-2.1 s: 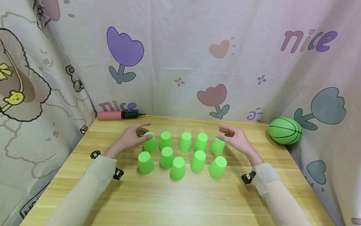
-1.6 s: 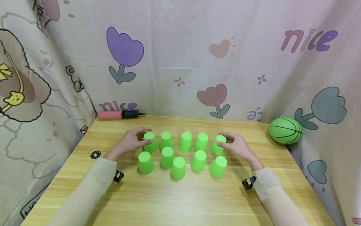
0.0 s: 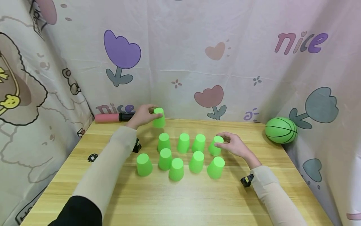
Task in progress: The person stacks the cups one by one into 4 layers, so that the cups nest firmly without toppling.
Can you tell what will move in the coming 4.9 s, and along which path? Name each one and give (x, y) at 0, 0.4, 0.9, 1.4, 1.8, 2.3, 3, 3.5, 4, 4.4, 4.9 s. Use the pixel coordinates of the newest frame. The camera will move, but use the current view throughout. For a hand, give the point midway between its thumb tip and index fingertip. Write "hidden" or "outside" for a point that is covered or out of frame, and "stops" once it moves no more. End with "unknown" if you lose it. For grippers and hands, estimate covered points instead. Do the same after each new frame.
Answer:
green plastic cup: (159, 118) (163, 116) (170, 118) stops
green plastic cup: (215, 146) (216, 146) (216, 146) (216, 146) (216, 146) (216, 144) (208, 125) (194, 119) (188, 119) (185, 121) (184, 122)
left hand: (156, 112) (161, 110) (168, 112) (168, 114) (169, 115) (167, 110) (155, 122) (145, 137) (138, 149) (136, 155) (137, 160)
right hand: (213, 141) (213, 141) (213, 141) (213, 141) (214, 141) (214, 139) (205, 121) (190, 114) (183, 114) (181, 115) (179, 117)

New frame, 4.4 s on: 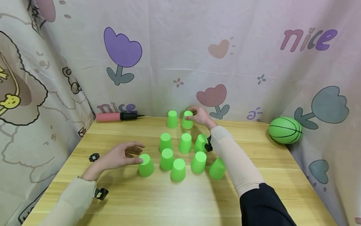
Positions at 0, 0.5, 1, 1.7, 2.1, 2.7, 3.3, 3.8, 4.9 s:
green plastic cup: (146, 165) (145, 166) (146, 166) (145, 148) (146, 131) (154, 122) (158, 120) stops
left hand: (138, 155) (139, 160) (140, 163) (140, 143) (142, 125) (150, 115) (153, 114) (155, 113) (148, 111)
right hand: (183, 114) (181, 116) (182, 115) (192, 114) (202, 125) (217, 145) (215, 157) (215, 161) (217, 168)

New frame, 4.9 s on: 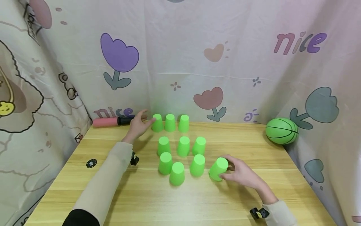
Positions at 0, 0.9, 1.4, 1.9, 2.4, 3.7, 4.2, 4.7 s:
green plastic cup: (218, 169) (217, 133) (207, 126) (199, 126) stops
green plastic cup: (164, 146) (164, 146) (164, 146) (164, 146) (164, 145) (163, 144) (159, 130) (160, 119)
left hand: (146, 114) (149, 127) (154, 136) (157, 141) (159, 142) (159, 142) (155, 127) (154, 115)
right hand: (216, 169) (213, 132) (204, 124) (196, 124) (195, 123) (197, 123) (202, 125) (202, 133)

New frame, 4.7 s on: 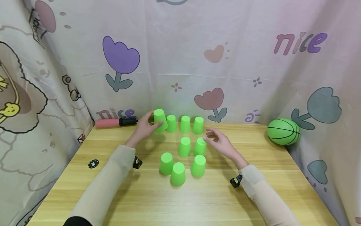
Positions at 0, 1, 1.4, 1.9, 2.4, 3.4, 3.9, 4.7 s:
green plastic cup: (160, 120) (163, 111) stops
green plastic cup: (200, 146) (200, 146) (200, 147) (200, 147) (200, 147) (200, 128) (198, 117) (196, 113)
left hand: (155, 116) (159, 107) (159, 106) (160, 106) (160, 106) (151, 116) (154, 130) (160, 149)
right hand: (202, 134) (198, 146) (197, 147) (196, 147) (196, 147) (197, 127) (196, 116) (193, 110)

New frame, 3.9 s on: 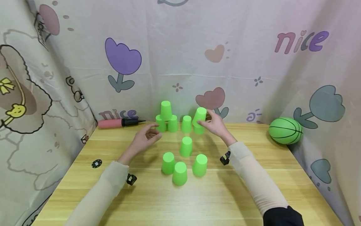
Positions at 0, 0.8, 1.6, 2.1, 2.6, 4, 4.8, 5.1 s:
green plastic cup: (200, 117) (197, 112) (195, 112) stops
green plastic cup: (168, 163) (168, 163) (168, 163) (169, 163) (168, 160) (180, 119) (182, 112) (181, 111)
left hand: (156, 130) (162, 149) (165, 156) (166, 158) (165, 156) (178, 112) (179, 105) (178, 103)
right hand: (197, 116) (195, 110) (193, 110) (192, 110) (196, 108) (201, 140) (198, 158) (198, 161)

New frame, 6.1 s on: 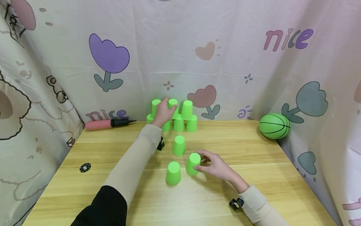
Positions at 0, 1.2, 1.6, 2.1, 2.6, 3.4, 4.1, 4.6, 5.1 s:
green plastic cup: (193, 164) (195, 151) (194, 135) (188, 116) (183, 101) (182, 94) stops
green plastic cup: (173, 173) (173, 173) (173, 173) (173, 173) (173, 173) (173, 173) (174, 174) (174, 174) (160, 153)
left hand: (169, 100) (159, 106) (160, 127) (158, 153) (165, 172) (166, 175) (169, 175) (171, 173) (156, 151)
right hand: (190, 163) (193, 149) (191, 132) (185, 111) (180, 96) (179, 88) (178, 88) (184, 84) (194, 86)

